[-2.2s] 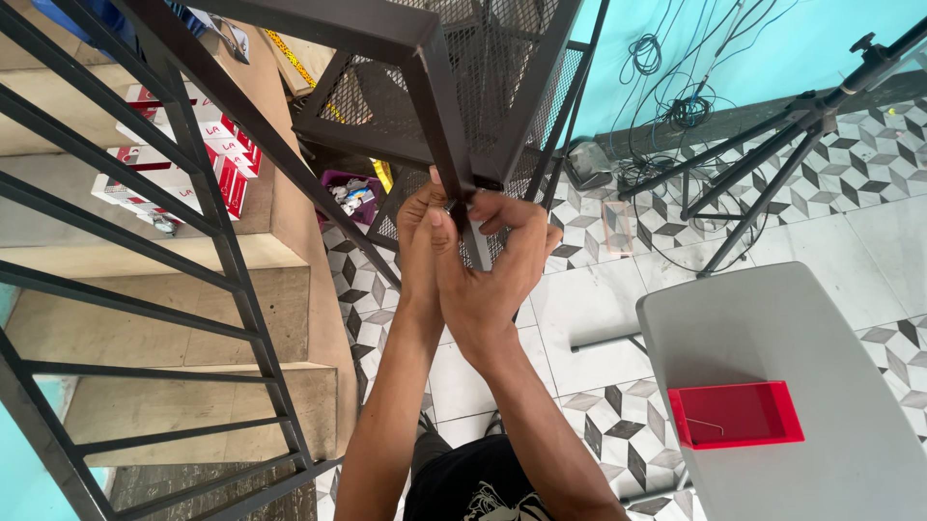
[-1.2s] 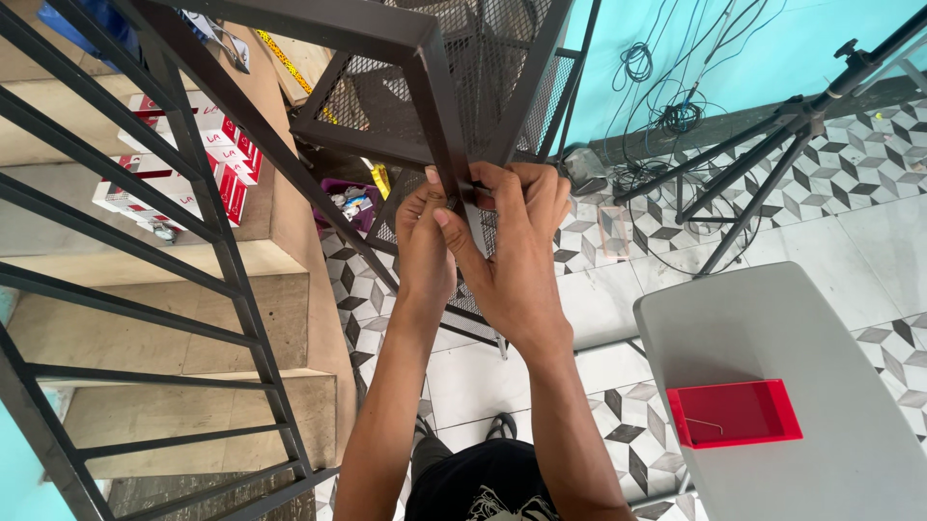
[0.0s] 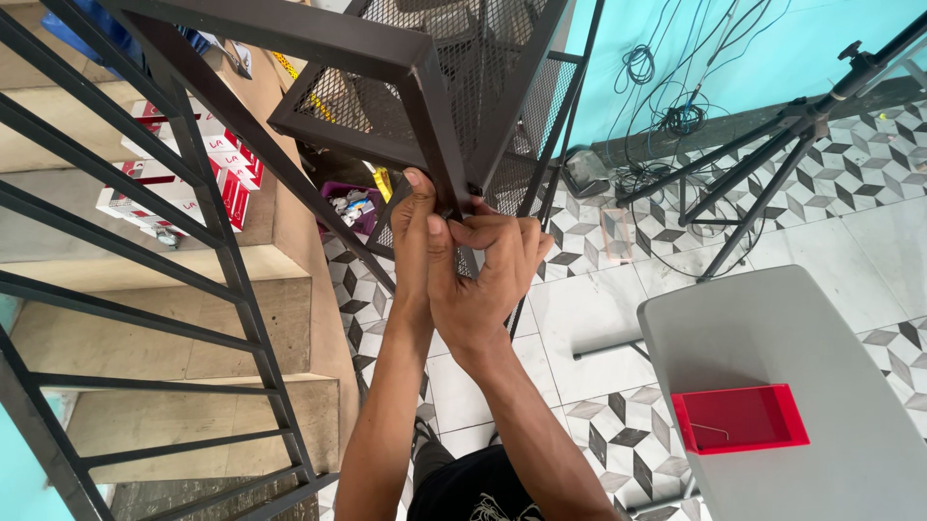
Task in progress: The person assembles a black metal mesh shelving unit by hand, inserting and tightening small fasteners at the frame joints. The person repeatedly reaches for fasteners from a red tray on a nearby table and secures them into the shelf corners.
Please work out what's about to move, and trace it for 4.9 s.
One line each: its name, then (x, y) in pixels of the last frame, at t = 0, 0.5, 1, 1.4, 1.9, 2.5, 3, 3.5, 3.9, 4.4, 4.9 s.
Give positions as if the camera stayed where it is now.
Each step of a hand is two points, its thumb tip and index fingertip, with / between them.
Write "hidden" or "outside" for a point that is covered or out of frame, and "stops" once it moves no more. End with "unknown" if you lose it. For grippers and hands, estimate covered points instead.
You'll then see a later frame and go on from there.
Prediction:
black metal mesh shelving unit: (420, 137) (419, 141) (422, 141) (392, 143) (378, 140) (383, 130) (372, 135) (371, 132) (363, 127) (365, 129) (372, 129)
small silver bolt: (450, 216) (446, 217) (442, 219) (438, 223) (433, 221) (424, 200) (439, 202) stops
left hand: (407, 174)/(465, 208) (406, 174)/(463, 203) (411, 177)/(457, 193) (439, 200)/(458, 191) (448, 197)/(462, 192) (457, 169)/(484, 197) (442, 169)/(480, 190) (448, 171)/(498, 175) (449, 172)/(478, 186) (459, 175)/(461, 187) (461, 175)/(465, 187)
right hand: (428, 220)/(456, 234) (433, 226)/(452, 227) (437, 221)/(467, 217) (430, 223)/(450, 222) (424, 225)/(447, 236) (415, 206)/(433, 222) (429, 211)/(448, 225) (428, 213)/(441, 233) (427, 210)/(441, 234) stops

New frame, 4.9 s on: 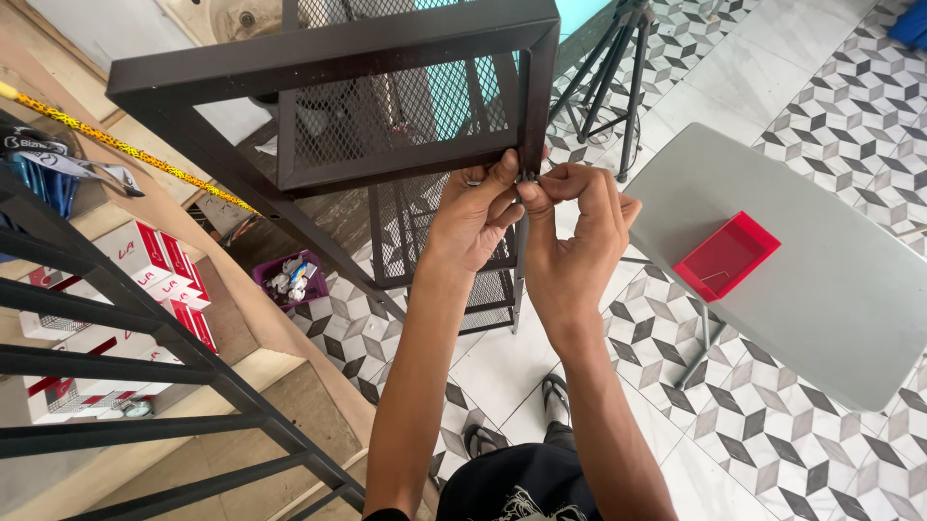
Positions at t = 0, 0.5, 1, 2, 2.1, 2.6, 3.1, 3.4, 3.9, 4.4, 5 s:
black metal mesh shelving unit: (403, 156) (403, 151) (404, 151) (401, 153) (402, 152) (404, 153) (399, 154) (399, 153) (401, 159) (403, 172) (404, 180)
small silver bolt: (527, 177) (527, 174) (535, 171) (528, 173) (527, 174) (526, 169) (527, 168) (526, 165) (533, 162) (526, 151) (525, 160)
left hand: (509, 154)/(516, 163) (510, 146)/(511, 160) (515, 153)/(537, 157) (509, 150)/(539, 160) (509, 150)/(539, 159) (512, 146)/(540, 159) (508, 144)/(530, 155) (507, 146)/(528, 163) (506, 147)/(537, 156) (505, 142)/(531, 151) (507, 152)/(533, 145)
right hand: (525, 184)/(551, 197) (523, 175)/(551, 183) (520, 170)/(547, 184) (525, 174)/(546, 179) (526, 174)/(536, 179) (520, 172)/(544, 173) (520, 167)/(544, 179) (521, 171)/(542, 180) (517, 158)/(546, 173) (523, 161)/(539, 165) (526, 168)/(538, 170)

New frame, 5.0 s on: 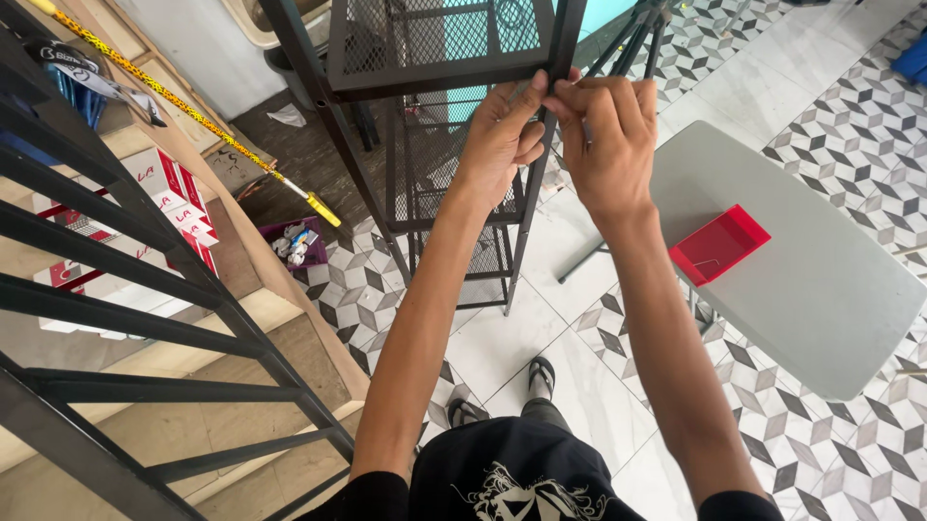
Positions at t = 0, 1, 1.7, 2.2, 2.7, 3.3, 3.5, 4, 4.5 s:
black metal mesh shelving unit: (437, 104) (460, 158) stops
small silver bolt: (552, 91) hidden (577, 80) stops
silver L-shaped hex key: hidden hidden (582, 148) (569, 123) (570, 102) (562, 107) (531, 115) (518, 107) (523, 104)
left hand: (537, 82)/(559, 82) (509, 175)/(523, 166) (580, 173)/(573, 143) (528, 126)/(514, 100) (537, 88)/(554, 80) (516, 89)/(554, 86) (487, 96)/(550, 79) (510, 110)/(543, 89) (504, 108)/(542, 85)
right hand: (553, 95)/(565, 95) (530, 207)/(548, 201) (570, 199)/(555, 182) (567, 141)/(584, 124) (575, 112)/(586, 106) (550, 112)/(560, 122) (548, 105)/(549, 114) (540, 99)/(568, 103) (540, 103)/(542, 90)

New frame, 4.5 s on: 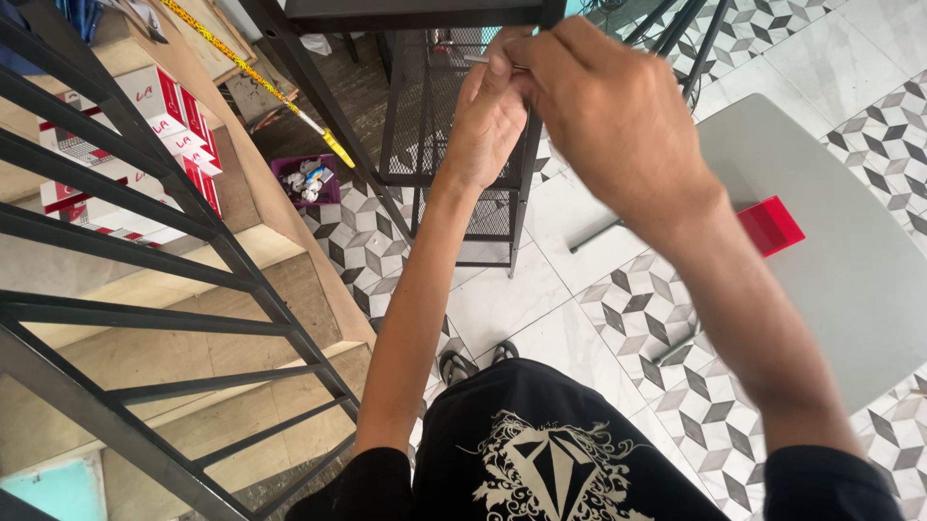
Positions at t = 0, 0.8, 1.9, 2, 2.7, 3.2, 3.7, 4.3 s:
silver L-shaped hex key: (495, 62) (586, 18) (536, 55) (506, 56) (558, 33) (536, 61) (545, 79) (542, 56)
left hand: (491, 62)/(545, 39) (544, 71)/(548, 28) (494, 54)/(541, 15) (488, 64)/(533, 8) (504, 39)/(538, 60) (525, 58)/(527, 41) (524, 84)/(534, 63) (520, 52)/(548, 61)
right hand: (516, 64)/(519, 48) (560, 38)/(595, 36) (523, 60)/(513, 94) (526, 53)/(496, 92) (530, 36)/(563, 42) (544, 80)/(573, 82) (546, 105)/(572, 103) (529, 82)/(558, 97)

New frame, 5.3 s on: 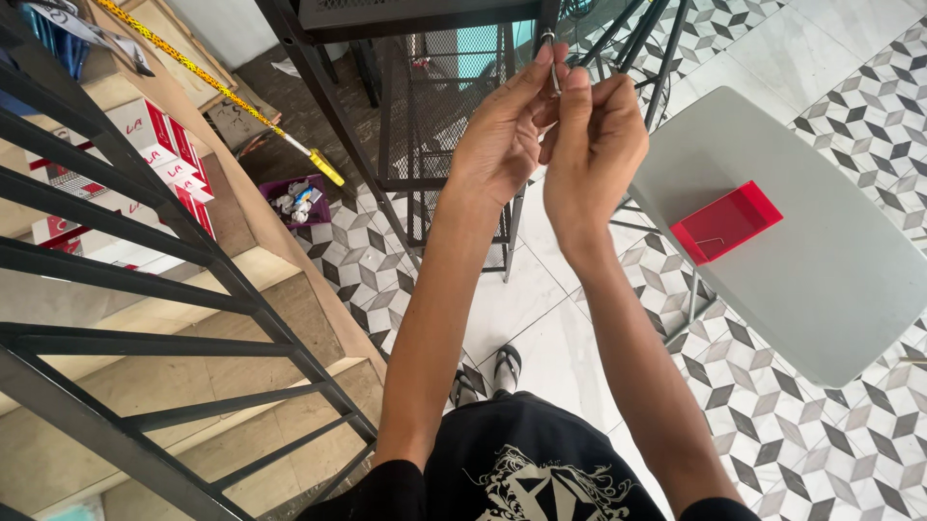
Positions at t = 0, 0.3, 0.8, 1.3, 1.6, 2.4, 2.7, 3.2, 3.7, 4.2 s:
silver L-shaped hex key: (555, 72) (553, 77) (562, 69) (573, 53) (570, 58) (574, 70) (575, 69) (577, 68) (582, 63) (586, 52)
left hand: (536, 64)/(559, 59) (536, 55)/(556, 62) (550, 57)/(569, 55) (556, 48)/(574, 67) (560, 42)/(578, 51) (561, 47)/(573, 54) (566, 49)/(582, 51) (566, 39)/(582, 49) (567, 42)/(585, 44) (569, 37)/(591, 39)
right hand: (570, 69)/(575, 106) (547, 95)/(585, 105) (574, 79)/(546, 115) (556, 59)/(586, 89) (574, 72)/(574, 93) (552, 94)/(592, 80) (572, 55)/(605, 89) (571, 83)/(614, 110) (560, 88)/(591, 88) (610, 43)/(606, 91)

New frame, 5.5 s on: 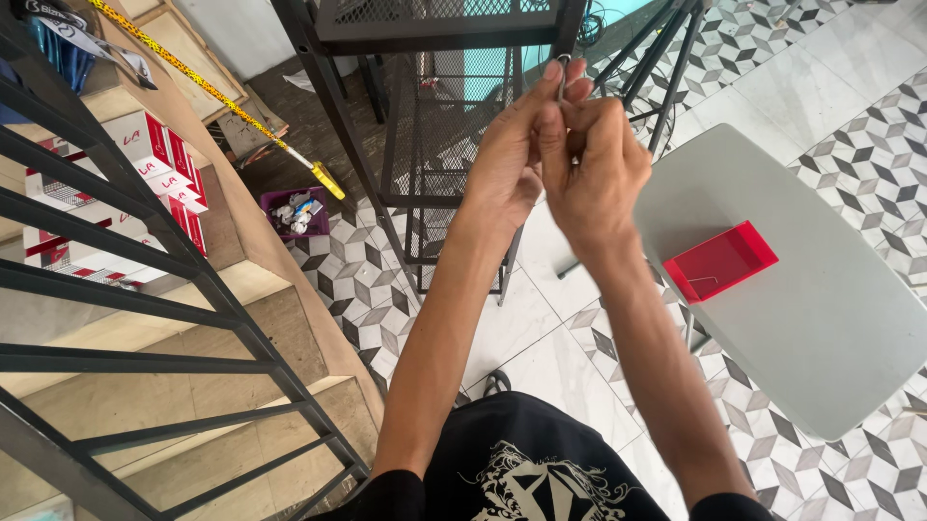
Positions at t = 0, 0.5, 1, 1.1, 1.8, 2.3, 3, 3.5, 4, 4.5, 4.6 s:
silver L-shaped hex key: (561, 90) (559, 104) (565, 110) (561, 108) (556, 102) (564, 104) (555, 94) (548, 98) (547, 99) (553, 90) (553, 92)
left hand: (550, 83)/(573, 83) (548, 79)/(568, 91) (553, 91)/(568, 91) (551, 88)/(566, 91) (551, 85)/(562, 89) (553, 82)/(572, 90) (547, 77)/(572, 80) (543, 80)/(559, 88) (544, 74)/(564, 86) (545, 73)/(547, 108) (548, 74)/(547, 108)
right hand: (545, 106)/(570, 128) (566, 116)/(591, 132) (551, 134)/(586, 138) (545, 135)/(588, 124) (532, 121)/(562, 145) (568, 119)/(592, 119) (548, 111)/(561, 147) (538, 130)/(553, 112) (550, 101)/(554, 111) (547, 93)/(559, 114) (543, 93)/(561, 111)

